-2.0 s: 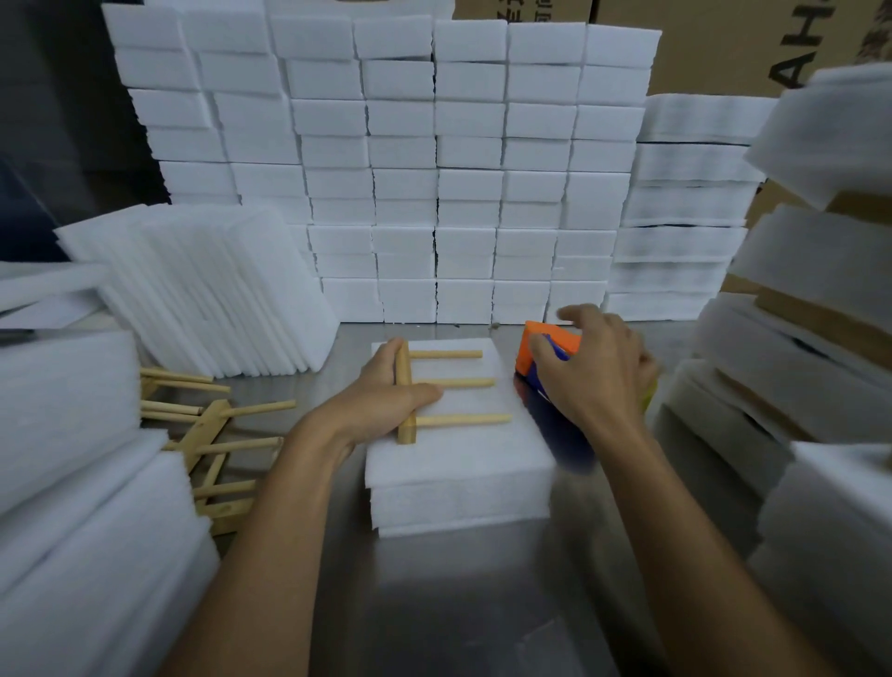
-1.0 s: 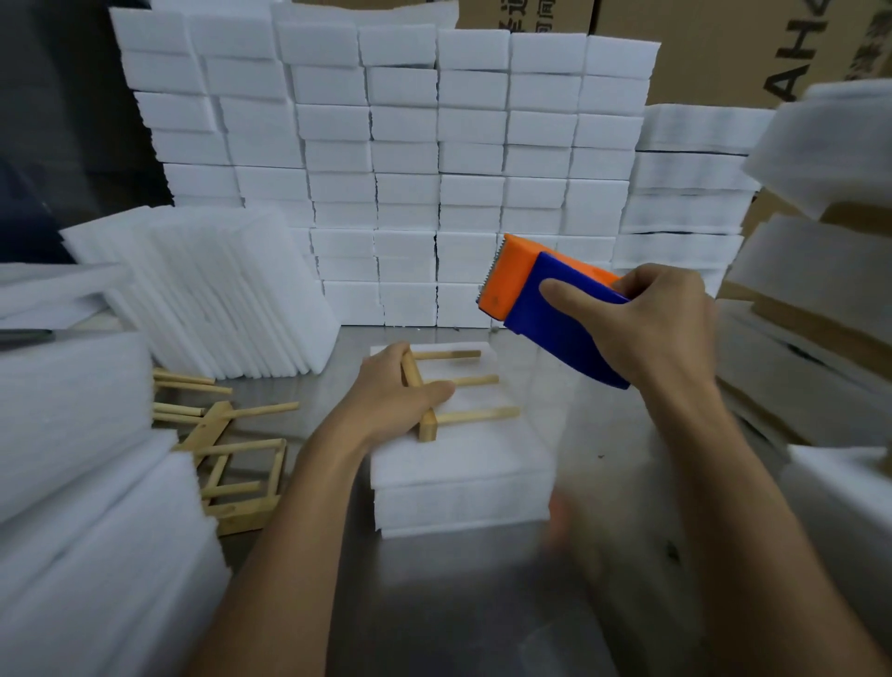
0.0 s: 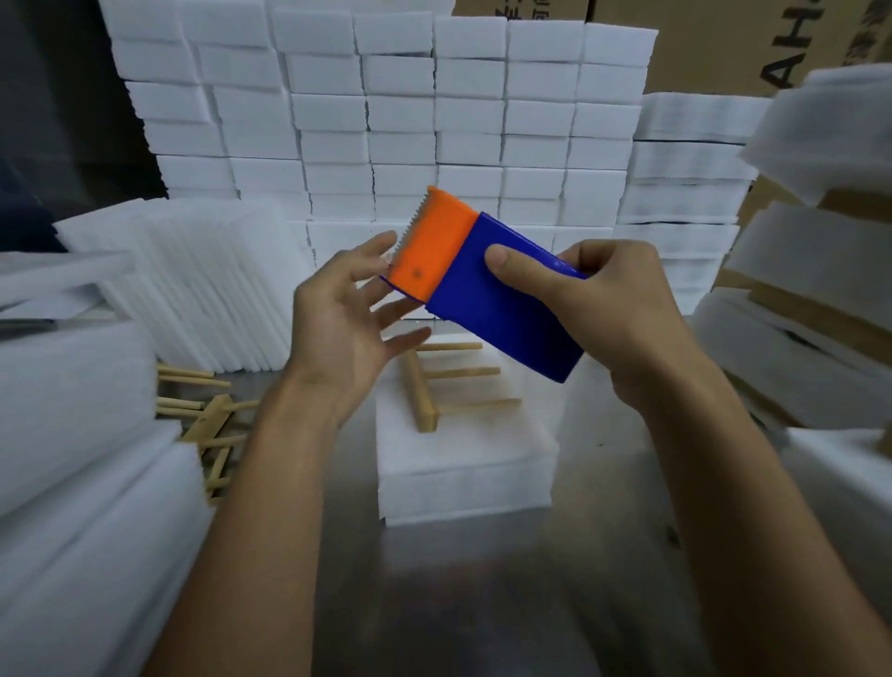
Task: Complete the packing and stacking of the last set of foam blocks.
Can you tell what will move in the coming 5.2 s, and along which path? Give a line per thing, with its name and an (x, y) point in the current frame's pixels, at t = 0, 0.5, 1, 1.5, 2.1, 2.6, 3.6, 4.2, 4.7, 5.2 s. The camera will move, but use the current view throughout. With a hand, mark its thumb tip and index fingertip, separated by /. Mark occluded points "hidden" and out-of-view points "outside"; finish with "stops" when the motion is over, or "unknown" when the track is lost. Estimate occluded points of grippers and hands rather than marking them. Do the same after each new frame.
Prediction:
orange and blue tape dispenser: (488, 285) (485, 311) (474, 266) (461, 277) (482, 281) (464, 272) (511, 308) (531, 298) (539, 307) (580, 298)
left hand: (390, 263)/(408, 242) (467, 284)/(443, 282) (424, 290)/(447, 283) (428, 298)/(423, 298) (431, 321)/(430, 300) (360, 300)/(389, 291) (395, 335)/(408, 315) (388, 295)/(403, 286) (413, 293)/(418, 292) (356, 270)/(366, 273)
right hand: (490, 254)/(536, 288) (451, 270)/(499, 304) (472, 208)/(480, 257) (475, 254)/(463, 273) (481, 195)/(489, 272) (424, 223)/(469, 257) (461, 310)/(502, 288) (493, 294)/(513, 286) (490, 301)/(525, 285) (535, 289)/(567, 289)

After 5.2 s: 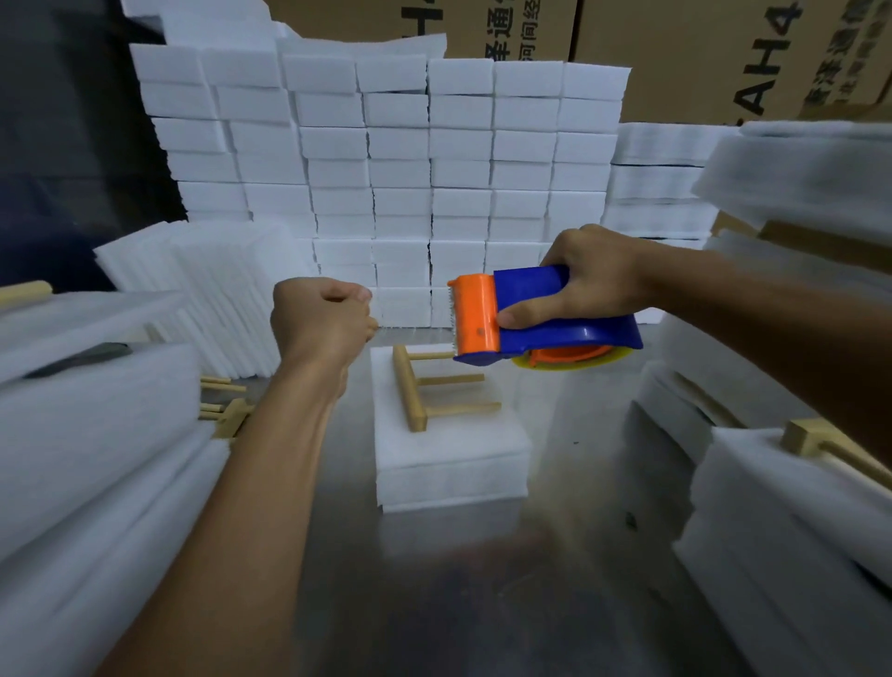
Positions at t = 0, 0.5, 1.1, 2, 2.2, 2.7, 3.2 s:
orange and blue tape dispenser: (544, 318) (517, 332) (500, 354) (503, 359) (502, 359) (503, 360) (506, 343)
left hand: (356, 292)/(365, 295) (321, 356)/(326, 343) (326, 361)/(319, 362) (369, 388)/(362, 399) (374, 404)/(361, 398) (369, 379)/(366, 356) (441, 398)/(427, 355)
right hand: (502, 313)/(537, 309) (458, 323)/(502, 309) (440, 354)/(483, 333) (440, 360)/(482, 334) (437, 363)/(481, 334) (440, 362)/(482, 337) (450, 341)/(489, 326)

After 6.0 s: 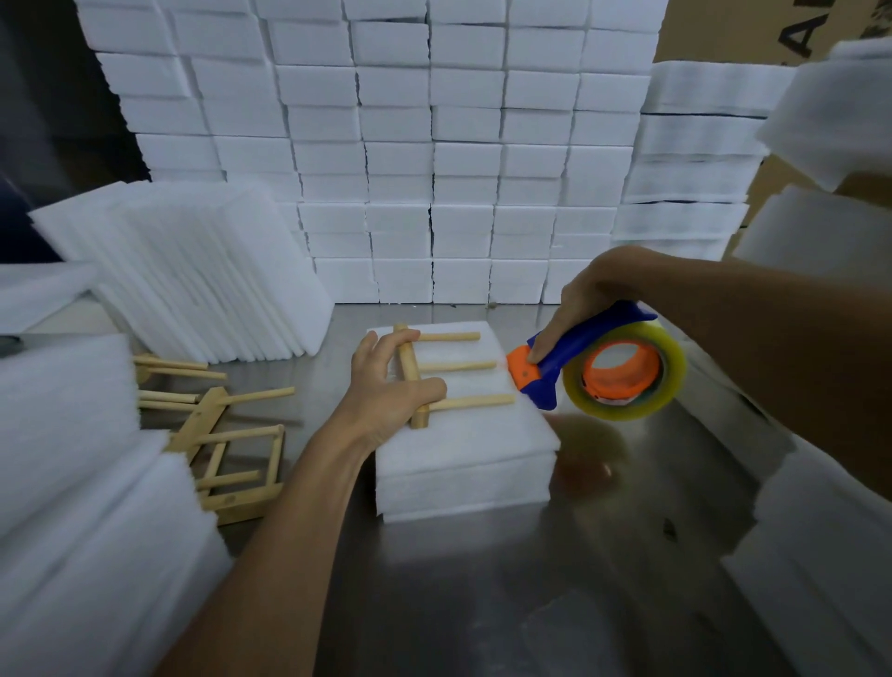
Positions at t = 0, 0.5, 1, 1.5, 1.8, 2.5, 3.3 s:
orange and blue tape dispenser: hidden hidden (605, 341) (625, 366) (604, 378) stops
left hand: (438, 383)/(425, 327) (439, 382)/(427, 330) (441, 386)/(429, 327) (453, 380)/(414, 315) (414, 369)/(396, 357) (408, 384)/(369, 362) (403, 394)/(410, 381)

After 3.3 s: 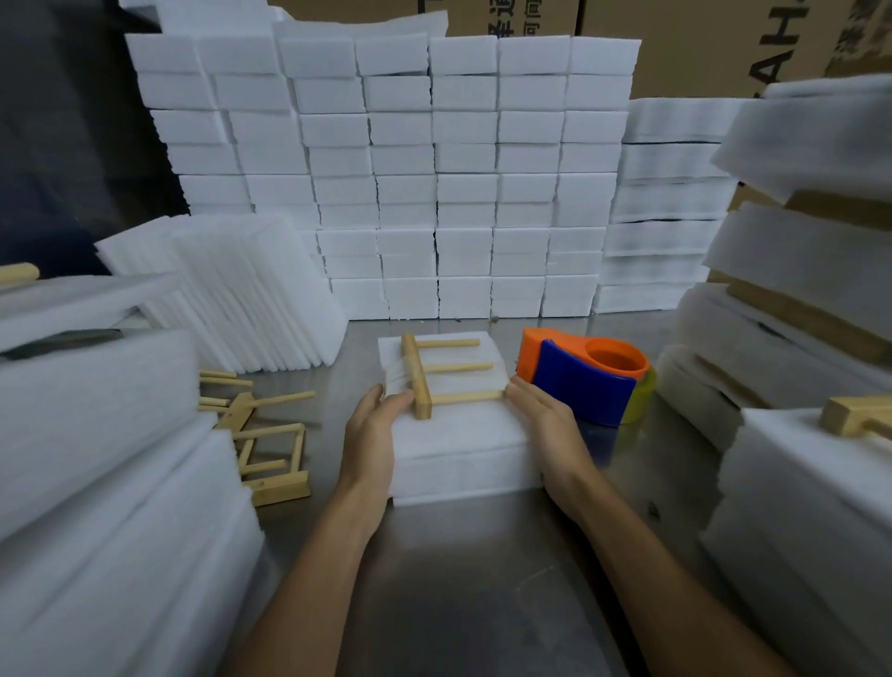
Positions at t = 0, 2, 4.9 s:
orange and blue tape dispenser: (585, 375) (437, 409) hidden
white foam pack with cover sheet: (461, 426) hidden (644, 417)
wooden three-peg rack: (438, 371) hidden (641, 391)
left hand: (410, 392)/(416, 381) (595, 377)/(574, 359) unknown

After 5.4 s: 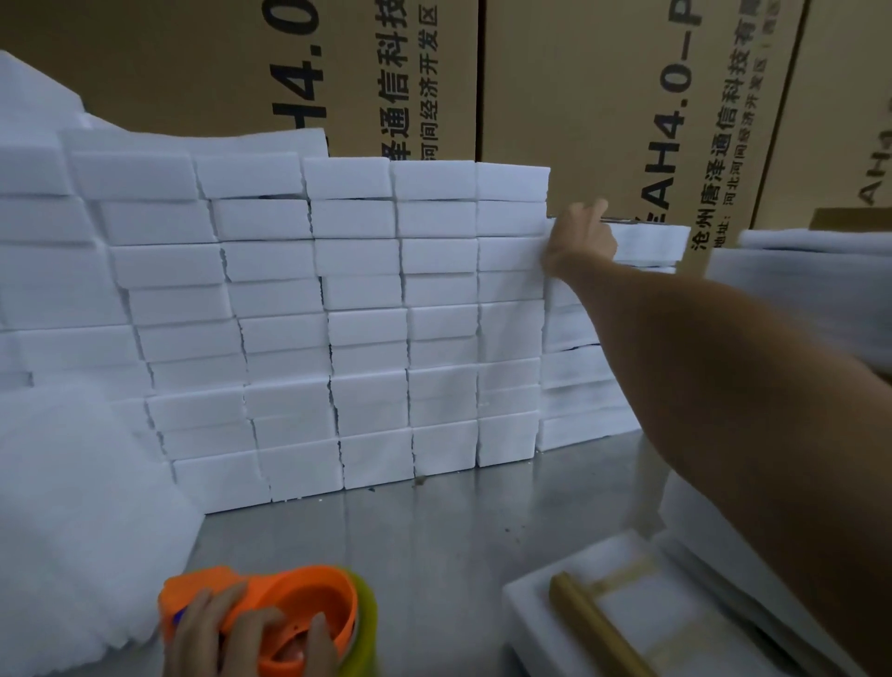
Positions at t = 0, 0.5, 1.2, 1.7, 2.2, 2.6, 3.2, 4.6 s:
orange and blue tape dispenser: hidden hidden (270, 656) (268, 675) outside outside (210, 663) outside
foam tray with six glass cups: hidden hidden (631, 211) (622, 255) (529, 513) outside outside hidden

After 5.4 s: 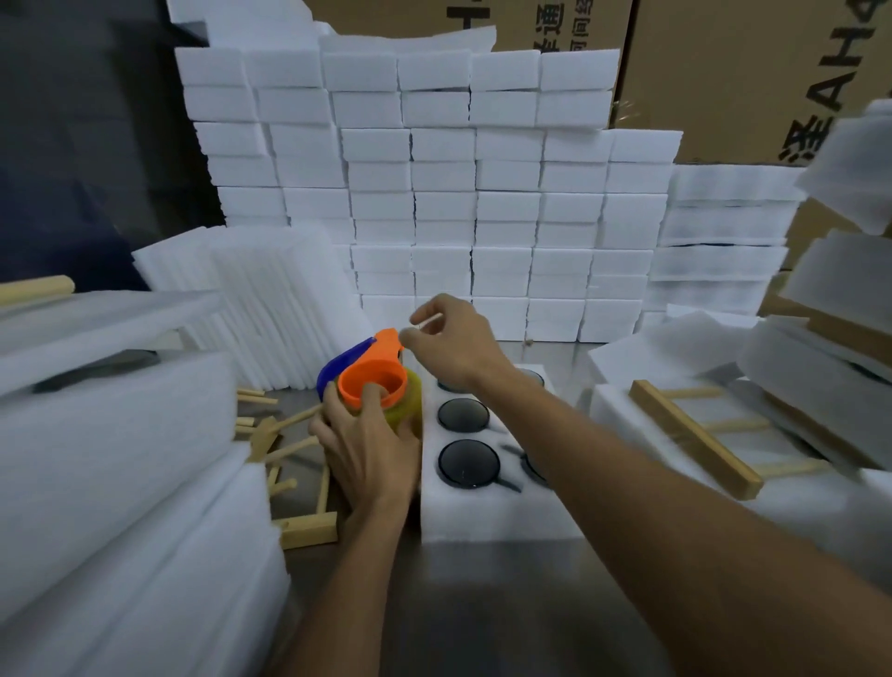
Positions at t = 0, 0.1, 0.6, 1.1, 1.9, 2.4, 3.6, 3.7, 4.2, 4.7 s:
thin white foam sheet: hidden hidden (318, 294) (343, 279) (521, 280) (521, 352) (497, 415) (497, 403) (506, 356) (495, 420)
left hand: (409, 418)/(377, 386) (407, 417)/(375, 384) (413, 415)/(372, 375) (414, 414)/(375, 377) (406, 413)/(373, 382) (397, 406)/(373, 387) (440, 386)/(431, 377) (429, 373)/(429, 365) (439, 293)/(507, 332) (451, 394)/(443, 401)
right hand: (401, 331)/(411, 319) (366, 313)/(378, 298) (316, 319)/(337, 308) (380, 284)/(371, 301) (550, 319)/(552, 334) (597, 352)/(568, 388) (534, 378)/(552, 360) (549, 355)/(554, 348) (513, 320)/(503, 310) (490, 418)/(501, 386)

